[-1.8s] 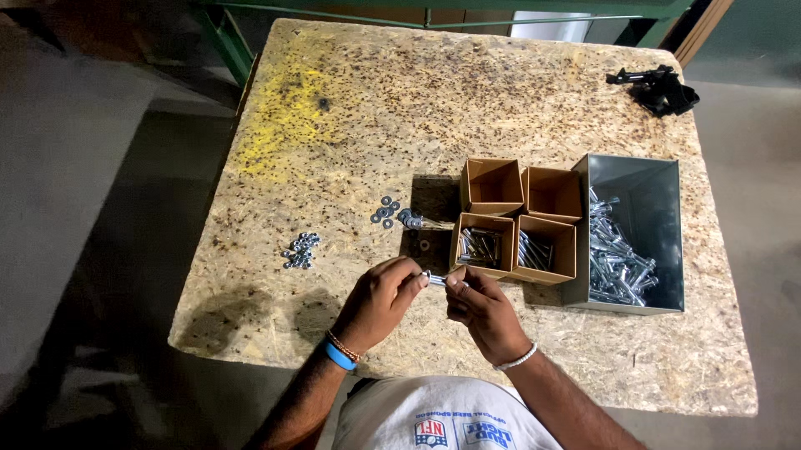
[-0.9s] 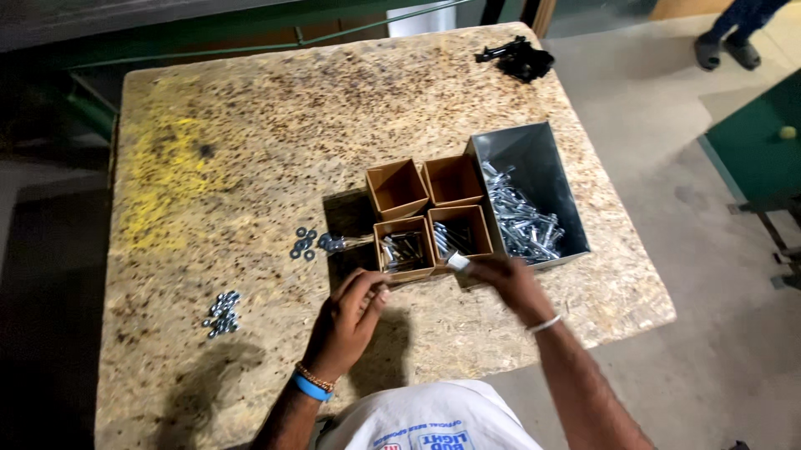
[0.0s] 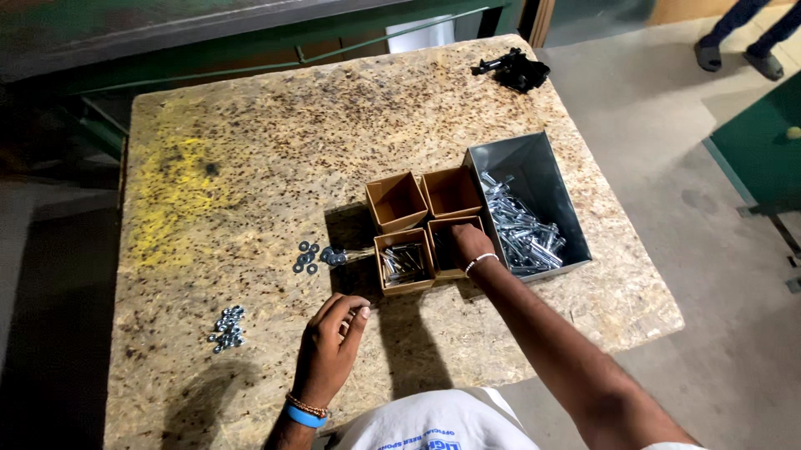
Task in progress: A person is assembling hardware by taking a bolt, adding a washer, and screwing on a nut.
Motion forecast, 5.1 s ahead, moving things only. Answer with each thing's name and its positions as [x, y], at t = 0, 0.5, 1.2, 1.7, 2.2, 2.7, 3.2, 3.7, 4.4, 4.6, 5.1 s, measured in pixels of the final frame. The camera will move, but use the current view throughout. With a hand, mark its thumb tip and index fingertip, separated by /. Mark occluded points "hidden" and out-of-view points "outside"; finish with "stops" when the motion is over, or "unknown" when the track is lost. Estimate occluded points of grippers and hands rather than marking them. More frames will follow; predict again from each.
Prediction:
silver bolt: hidden hidden [493, 285] [470, 277] [440, 289] [394, 328] [387, 322] [407, 317] [384, 312] [380, 318] [374, 321]
metal sleeve: hidden hidden hidden hidden [388, 307] [384, 334] [387, 322] [405, 316] [384, 312] [380, 318] [374, 321]
left hand: [364, 310]/[369, 307] [382, 308]/[378, 295] [407, 251]/[409, 255] [404, 259]/[403, 258] [396, 308]/[396, 299] [397, 338]/[391, 326] [340, 273]/[333, 265] [335, 267]/[340, 265] [357, 317]/[361, 307] [356, 329]/[361, 320] [252, 337]/[236, 345]
right hand: [460, 240]/[454, 245] [453, 244]/[453, 220] [495, 280]/[493, 281] [470, 282]/[468, 275] [429, 291]/[429, 281] [399, 327]/[391, 319] [396, 317]/[406, 327] [412, 315]/[404, 312] [378, 303]/[378, 313] [372, 309]/[373, 320] [371, 315]/[370, 321]

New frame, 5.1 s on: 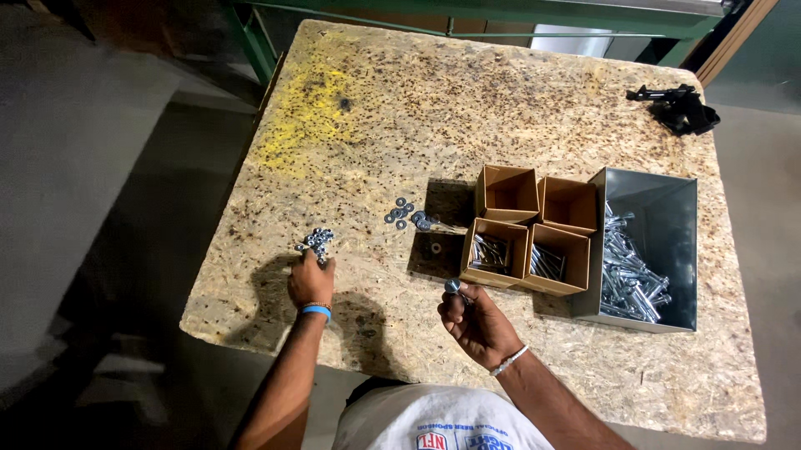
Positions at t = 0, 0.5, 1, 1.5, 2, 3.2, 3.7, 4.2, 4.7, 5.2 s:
silver bolt: [458, 292] [463, 293] [461, 296] [457, 296] [458, 302] [462, 293] [463, 294] [503, 302] hidden hidden
metal sleeve: [458, 292] [463, 293] [461, 296] [457, 296] [458, 302] [462, 293] [463, 294] [503, 302] hidden hidden
flat metal washer: [452, 286] [457, 288] [455, 291] [452, 293] [453, 300] [457, 291] [457, 292] [491, 295] hidden hidden
hex nut: hidden hidden [453, 291] [449, 292] [450, 299] [454, 289] [455, 291] [487, 292] hidden hidden
left hand: [333, 263]/[318, 263] [382, 267]/[377, 263] [454, 294]/[455, 281] [450, 297]/[447, 287] [450, 305]/[450, 296] [449, 287]/[450, 284] [451, 292]/[450, 294] [476, 297]/[479, 293] [472, 294]/[472, 293] [469, 288]/[465, 294]
right hand: [457, 286]/[454, 291] [462, 287]/[459, 291] [458, 290]/[458, 296] [455, 295]/[458, 302] [455, 302]/[460, 308] [458, 293]/[463, 299] [458, 292]/[463, 303] [497, 314]/[495, 301] [641, 281]/[652, 277] [545, 260]/[538, 257]

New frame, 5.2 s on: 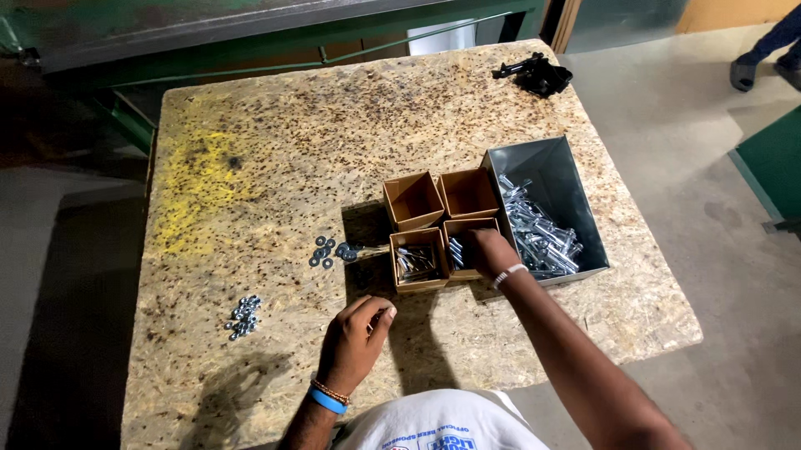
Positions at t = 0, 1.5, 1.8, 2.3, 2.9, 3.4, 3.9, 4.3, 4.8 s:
silver bolt: hidden [502, 275] [474, 269] [417, 278] [388, 301] [398, 295] [406, 291] [388, 295] [368, 312]
metal sleeve: hidden hidden [415, 249] [379, 286] [385, 300] [398, 295] [406, 291] [388, 295] [370, 312]
flat metal washer: hidden hidden hidden hidden hidden hidden hidden [367, 291] [362, 307]
left hand: [391, 309]/[392, 314] [425, 255]/[420, 259] [396, 252]/[403, 249] [358, 295]/[368, 289] [365, 301]/[373, 293] [332, 265]/[323, 266] [347, 265]/[347, 261] [367, 297]/[370, 294] [345, 328]/[339, 314]
right hand: [468, 248]/[462, 247] [505, 281]/[500, 273] [476, 279]/[477, 271] [426, 278]/[424, 274] [399, 296]/[399, 297] [407, 290]/[410, 294] [411, 287]/[416, 296] [395, 293]/[396, 300] [376, 307]/[373, 315]

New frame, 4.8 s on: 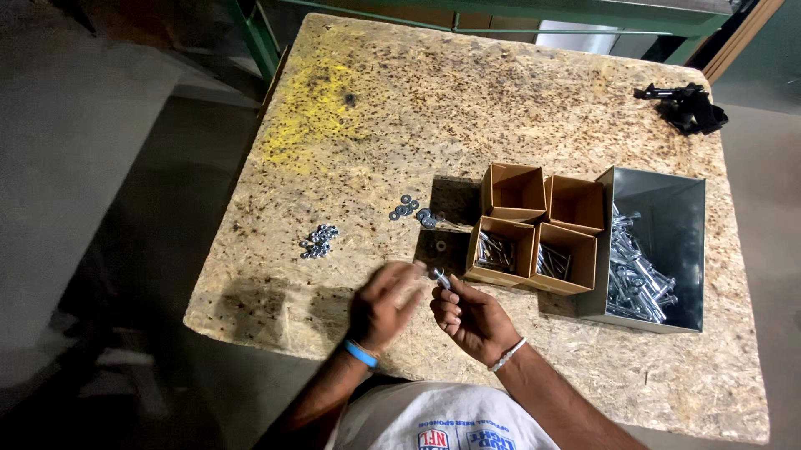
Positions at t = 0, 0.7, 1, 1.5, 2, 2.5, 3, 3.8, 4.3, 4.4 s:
hex nut: hidden hidden hidden hidden hidden [429, 274] [435, 280] [443, 284] stops
left hand: [422, 287]/[422, 272] [321, 252]/[323, 252] [327, 257]/[335, 251] [331, 258]/[325, 254] [384, 261]/[387, 252] [430, 281]/[431, 268] [434, 287]/[437, 273] [447, 293]/[459, 269] [431, 281]/[451, 273] [431, 283]/[447, 273]
right hand: [451, 280]/[447, 286] [457, 281]/[455, 289] [459, 279]/[457, 287] [458, 279]/[455, 287] [457, 277]/[458, 284] [458, 278]/[462, 286] stops

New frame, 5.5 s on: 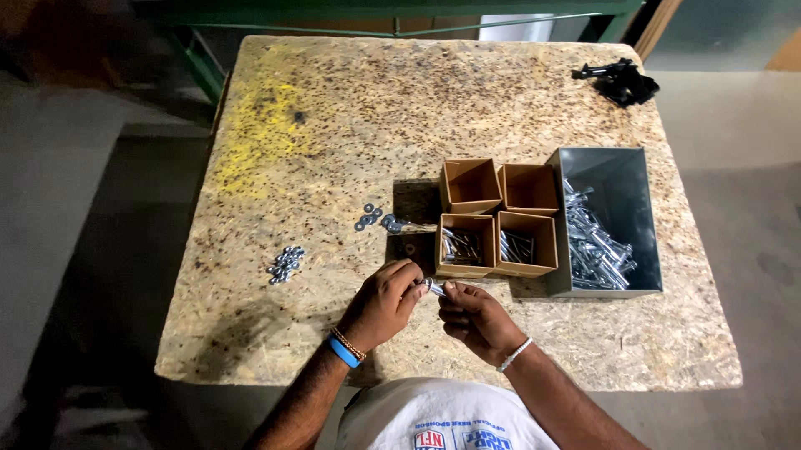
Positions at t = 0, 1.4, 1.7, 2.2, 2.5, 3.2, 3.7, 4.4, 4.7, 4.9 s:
silver bolt: hidden hidden hidden [539, 227] [550, 267] [535, 259] [484, 262] [434, 293] [446, 280] [454, 281]
metal sleeve: hidden hidden hidden hidden hidden [475, 246] [440, 268] [423, 295] [444, 279] [454, 281]
left hand: [422, 286]/[420, 287] [433, 272]/[430, 283] [425, 274]/[422, 282] [460, 255]/[457, 251] [463, 255]/[455, 257] [478, 244]/[477, 236] [438, 268]/[441, 265] [442, 293]/[445, 283] [413, 248]/[409, 240] [395, 239]/[389, 230]
right hand: [445, 286]/[450, 297] [521, 247]/[513, 253] [521, 242]/[515, 247] [540, 244]/[542, 239] [556, 266]/[537, 267] [547, 266]/[534, 251] [492, 263]/[491, 259] [435, 286]/[431, 290] [458, 279]/[460, 282] [464, 284]/[466, 287]

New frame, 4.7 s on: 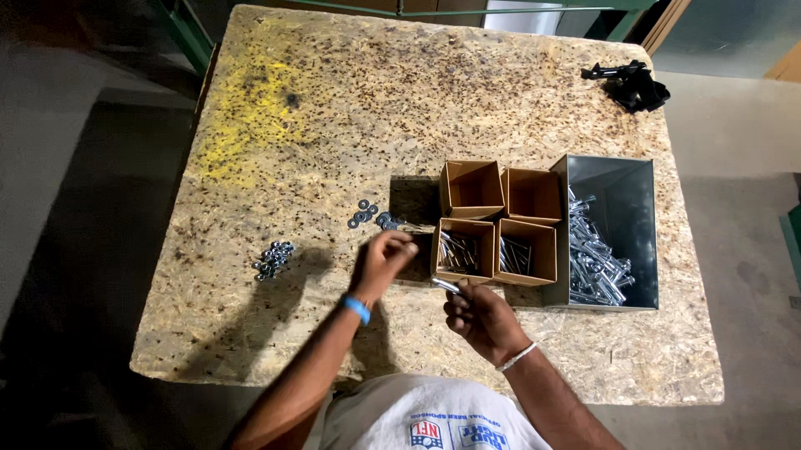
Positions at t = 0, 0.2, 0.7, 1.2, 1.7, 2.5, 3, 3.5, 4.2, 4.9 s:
silver bolt: [448, 288] [457, 288] [462, 292] [434, 286] [410, 281] [420, 287] [415, 294] [418, 294] stops
metal sleeve: [447, 286] [457, 288] [462, 292] [434, 286] [429, 288] [421, 290] [416, 296] stops
flat metal washer: hidden hidden hidden [426, 275] [397, 278] [414, 282] [407, 289] [411, 292] stops
hex nut: hidden hidden hidden hidden hidden hidden [379, 282] [404, 296] stops
left hand: [415, 250]/[410, 241] [394, 236]/[388, 226] [406, 232]/[404, 230] [418, 283]/[431, 273] [398, 301]/[411, 285] [275, 275]/[269, 269] [381, 288]/[381, 274] [401, 297]/[407, 284] [408, 291]/[405, 284] [407, 290]/[404, 294]
right hand: [461, 287]/[463, 291] [466, 292]/[468, 295] [471, 295]/[475, 303] [438, 281]/[441, 290] [417, 283]/[419, 294] [422, 286]/[423, 295] [417, 290]/[419, 293] stops

